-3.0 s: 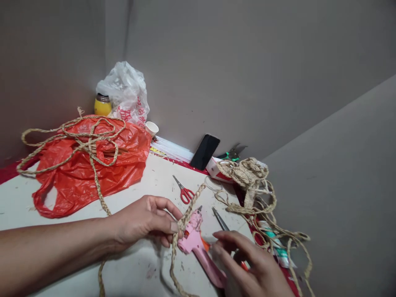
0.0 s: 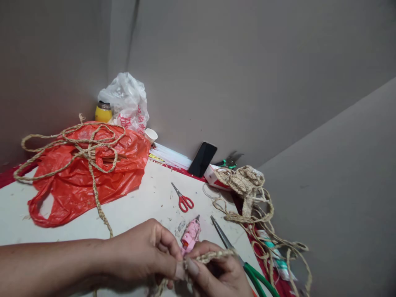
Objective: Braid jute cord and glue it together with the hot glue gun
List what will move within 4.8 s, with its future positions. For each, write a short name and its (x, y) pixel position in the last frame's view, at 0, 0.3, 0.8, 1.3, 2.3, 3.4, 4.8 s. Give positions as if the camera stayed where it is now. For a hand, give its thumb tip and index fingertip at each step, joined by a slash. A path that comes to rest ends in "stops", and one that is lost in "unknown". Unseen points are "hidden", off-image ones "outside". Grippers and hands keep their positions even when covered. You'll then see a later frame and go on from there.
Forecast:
long braided jute cord: (189, 262) (189, 260) (191, 265) (188, 252) (192, 264) (187, 258) (213, 279)
left hand: (189, 277)/(181, 271) (184, 273)/(181, 267) (191, 275)/(180, 270) (189, 263)/(179, 263) (196, 267)/(185, 273) (179, 255)/(181, 265) outside/(206, 281)

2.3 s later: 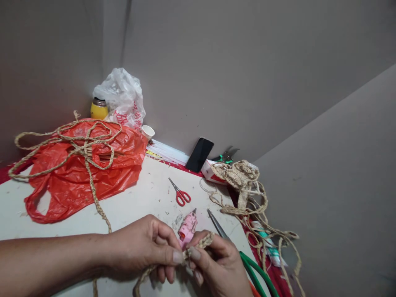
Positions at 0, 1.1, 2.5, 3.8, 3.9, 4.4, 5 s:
long braided jute cord: (187, 254) (183, 249) (204, 265) (211, 286) (209, 277) (205, 256) (200, 258)
left hand: (190, 256)/(180, 263) (175, 247)/(178, 257) outside/(198, 268) outside/(192, 270) outside/(191, 268) (207, 285)/(190, 260) (202, 274)/(189, 259)
right hand: (188, 248)/(190, 256) (200, 255)/(193, 241) (216, 270)/(201, 269) (233, 266)/(218, 278) (228, 257)/(215, 270) (228, 240)/(212, 238) (258, 258)/(217, 224)

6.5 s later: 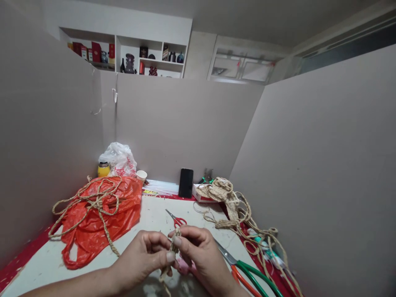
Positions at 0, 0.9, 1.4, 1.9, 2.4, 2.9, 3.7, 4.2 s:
long braided jute cord: (173, 246) (183, 235) (176, 244) (169, 244) (170, 242) (167, 248) (166, 244) (168, 250)
left hand: (176, 257)/(175, 257) (173, 247)/(170, 251) (172, 239)/(172, 237) (172, 237)/(168, 230) (170, 240)/(172, 230) (167, 243)/(170, 246) (163, 247)/(169, 248) (165, 247)/(167, 256)
right hand: (173, 238)/(169, 240) (208, 204)/(203, 210) (176, 232)/(176, 240) (169, 238)/(170, 237) (167, 239)/(173, 250) (164, 248)/(171, 256) (171, 251)/(167, 260) (170, 249)/(172, 266)

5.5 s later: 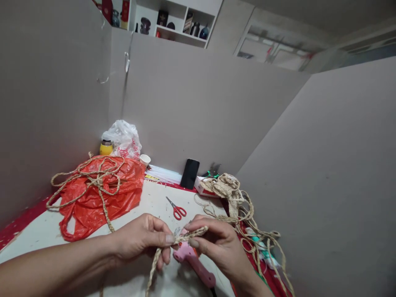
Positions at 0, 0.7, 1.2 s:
left hand: (176, 239)/(173, 249) (179, 242)/(174, 251) (180, 246)/(173, 251)
right hand: (187, 240)/(186, 231) (187, 233)/(181, 224) (178, 232)/(178, 236)

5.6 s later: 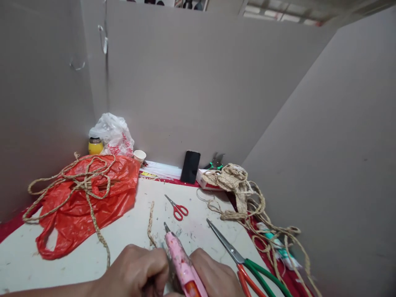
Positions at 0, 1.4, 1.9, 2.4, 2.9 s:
pink hot glue gun: (183, 266) (178, 278) (177, 287) (178, 286) (175, 285)
left hand: outside/(151, 296) outside outside outside outside
right hand: (186, 276)/(194, 288) (191, 280)/(189, 295) (185, 293)/outside (185, 295)/outside (190, 285)/outside

